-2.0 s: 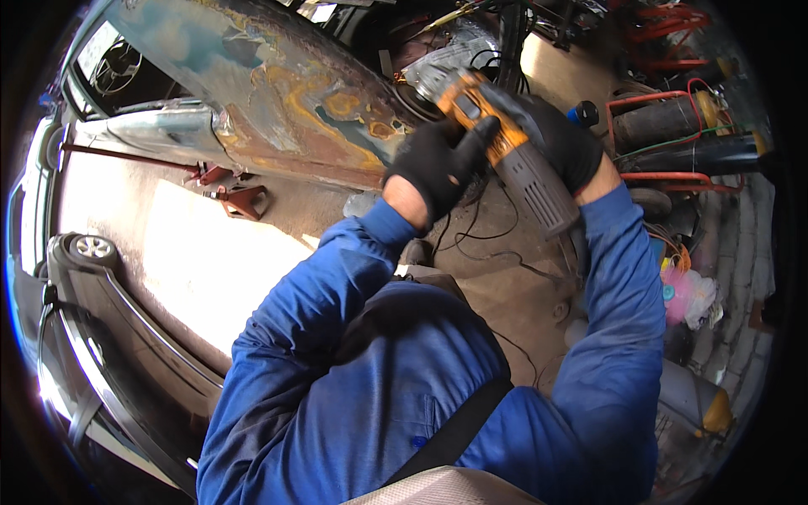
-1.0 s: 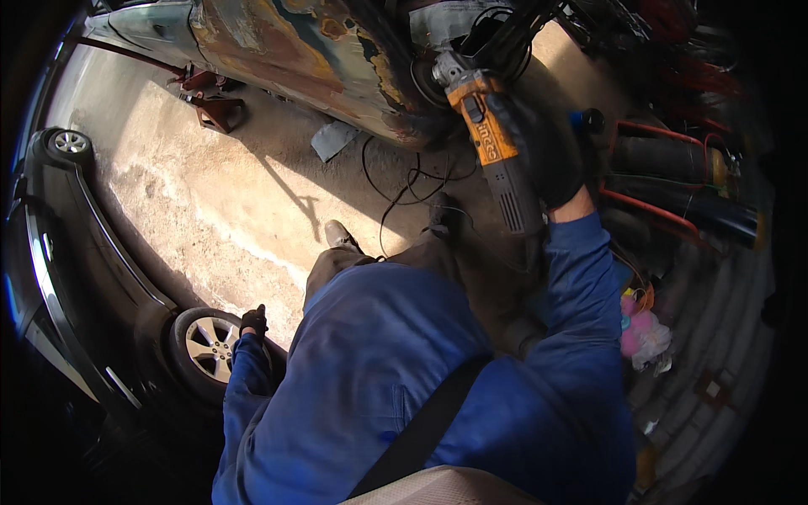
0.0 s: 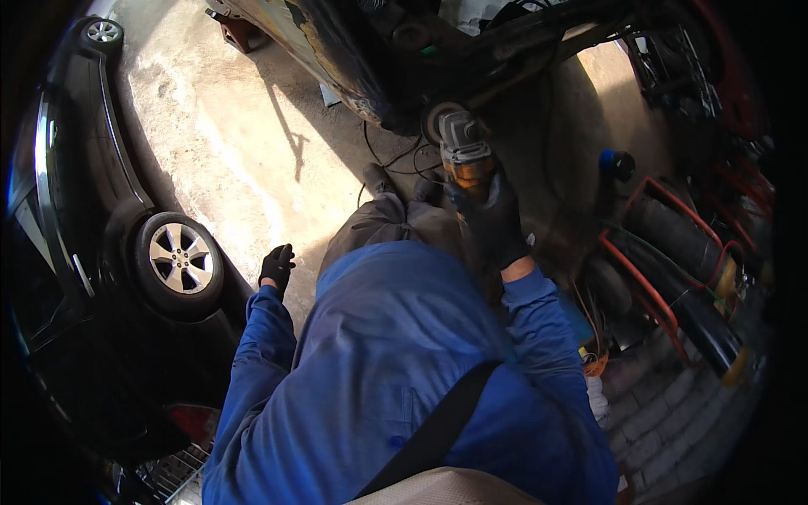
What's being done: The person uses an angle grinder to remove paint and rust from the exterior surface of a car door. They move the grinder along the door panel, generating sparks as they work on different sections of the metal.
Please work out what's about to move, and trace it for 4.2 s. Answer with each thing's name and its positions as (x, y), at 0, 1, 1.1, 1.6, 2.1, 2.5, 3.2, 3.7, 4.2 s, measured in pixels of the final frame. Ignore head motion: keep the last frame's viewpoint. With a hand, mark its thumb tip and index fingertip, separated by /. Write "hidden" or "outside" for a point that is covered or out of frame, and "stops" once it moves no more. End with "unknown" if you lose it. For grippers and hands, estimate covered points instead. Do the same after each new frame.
orange angle grinder: (467, 164) (465, 173) (462, 172) (442, 165) (442, 158) (430, 132) (397, 61) (386, 18) (397, 26)
left hand: (289, 245)/(289, 245) (337, 277)/(337, 279) (343, 279)/(343, 282) (354, 274)/(353, 275) (351, 272)/(351, 272) (349, 269)/(349, 270) (349, 267)/(352, 269) (402, 257)/(403, 258) (395, 262)/(395, 262)
right hand: (447, 189)/(475, 148) (462, 190)/(460, 145) (463, 187)/(455, 154) (439, 148)/(426, 145) (435, 145)/(429, 135) (421, 118)/(417, 105) (382, 34)/(375, 28) outside (400, 55)/(396, 16)

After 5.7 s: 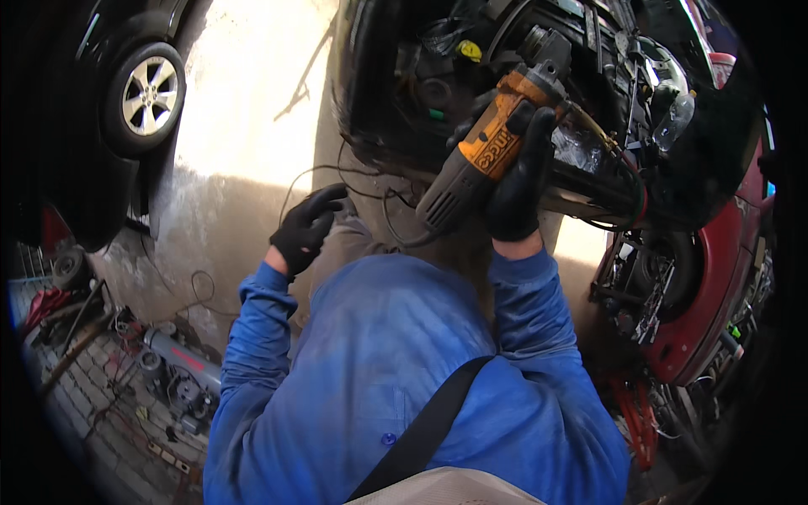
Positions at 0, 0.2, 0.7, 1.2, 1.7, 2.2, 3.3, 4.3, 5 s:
orange angle grinder: (495, 141) (531, 157) (516, 205) (499, 213) (509, 217) (513, 227) (460, 212) (378, 165) (381, 166)
black power cord: (389, 221) (389, 221) (414, 250) (433, 255) (430, 245) (431, 256) (402, 263) (302, 167) (302, 167)
left hand: (322, 208)/(331, 181) (404, 247)/(425, 216) (411, 239)/(408, 226) (433, 243)/(439, 228) (426, 223)/(421, 195) (427, 229)/(424, 210) (383, 248)/(392, 237) (391, 233)/(356, 192) (408, 226)/(368, 188)
right hand: (548, 107)/(490, 103) (581, 139)/(527, 123) (558, 195)/(514, 177) (518, 214)/(504, 192) (546, 219)/(512, 185) (551, 224)/(513, 197) (486, 197)/(460, 188) (388, 142)/(370, 144) (382, 139)/(370, 140)

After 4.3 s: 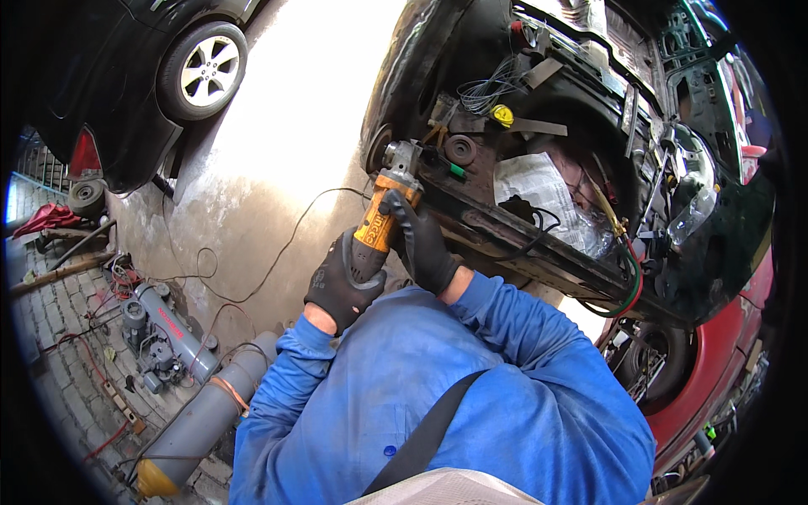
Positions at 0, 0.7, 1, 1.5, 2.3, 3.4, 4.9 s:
orange angle grinder: (383, 212) (383, 215) (393, 180) (403, 153) (401, 157) (425, 129) (418, 148)
left hand: (378, 276)/(358, 231) (393, 273)/(368, 231) (403, 247)/(374, 203) (405, 229)/(371, 181) (407, 228)/(369, 174) (413, 203)/(379, 140) (414, 218)/(386, 163)
right hand: (395, 194)/(381, 191) (387, 192)/(380, 189) (409, 160)/(395, 159) (420, 136)/(401, 138) (422, 134)/(398, 138) (455, 104)/(428, 106) (437, 123)/(424, 124)

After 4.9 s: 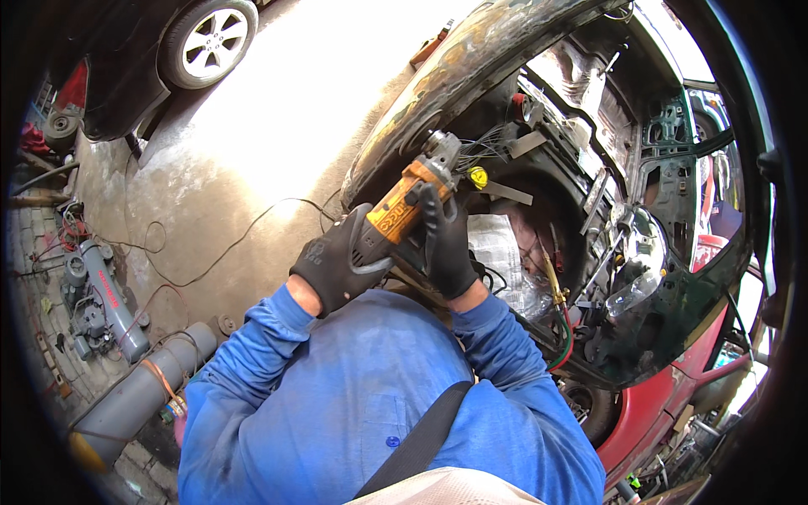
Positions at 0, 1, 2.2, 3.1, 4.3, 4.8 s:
orange angle grinder: (404, 202) (489, 181) (467, 191) (340, 260) (399, 177) (475, 95)
left hand: (385, 264)/(371, 207) (489, 208)/(492, 232) (451, 237)/(462, 212) (319, 334)/(306, 278) (369, 259)/(351, 197) (443, 170)/(422, 112)
right hand: (428, 187)/(414, 180) (475, 229)/(501, 179) (455, 233)/(476, 196) (368, 242)/(363, 223) (445, 150)/(419, 149) (517, 84)/(489, 92)

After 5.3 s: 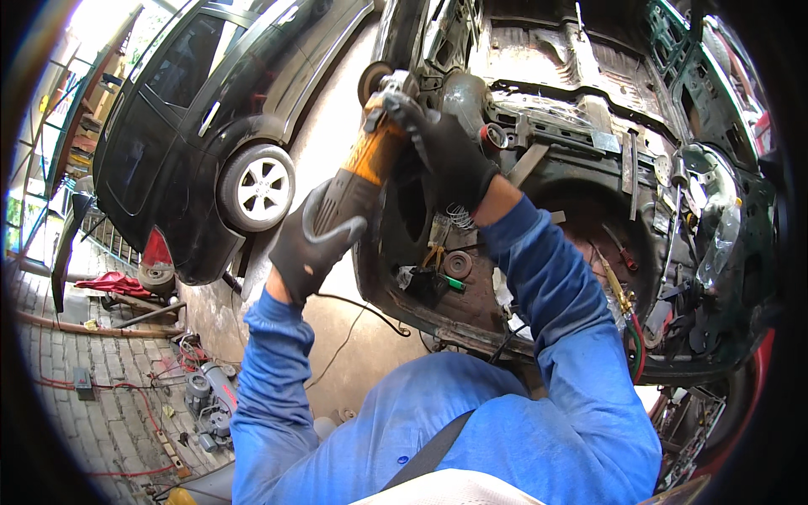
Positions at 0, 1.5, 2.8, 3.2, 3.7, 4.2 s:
orange angle grinder: (371, 151) outside (366, 249) (388, 311) (391, 240) (394, 251)
left hand: (360, 225)/(345, 188) outside/(385, 2) (367, 318)/(345, 280) (388, 367)/(367, 335) (397, 307)/(370, 269) (402, 313)/(375, 279)
right hand: (391, 119)/(395, 128) outside (381, 224)/(385, 218) (400, 282)/(399, 282) (416, 201)/(398, 201) (416, 215)/(402, 217)

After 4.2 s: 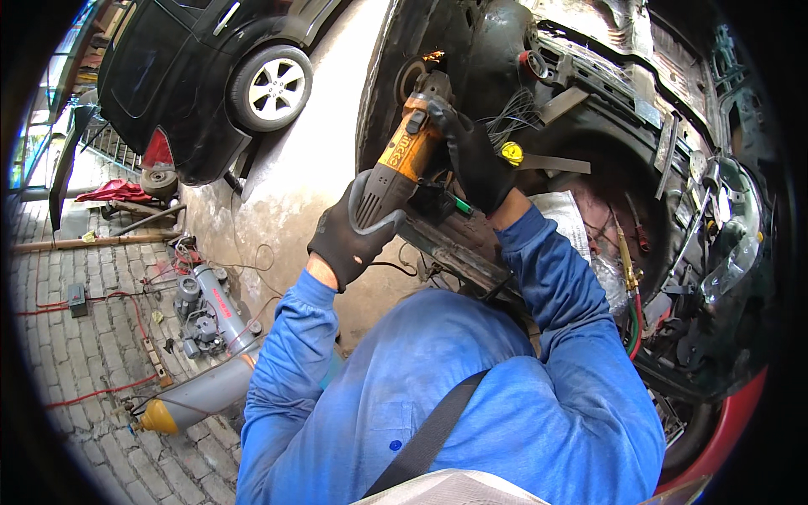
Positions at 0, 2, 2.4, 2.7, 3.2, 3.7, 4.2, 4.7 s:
orange angle grinder: (404, 151) (428, 102) (431, 92) (418, 139) (432, 77) outside outside outside
left hand: (400, 222)/(376, 180) (428, 176)/(393, 134) (431, 167)/(402, 126) (418, 205)/(395, 164) (432, 149)/(407, 109) (462, 32)/(444, 16) (475, 40)/(449, 20) outside
right hand: (435, 117)/(419, 119) (466, 71)/(438, 59) (464, 63)/(444, 56) (439, 92)/(429, 99) (463, 35)/(451, 41) outside outside outside

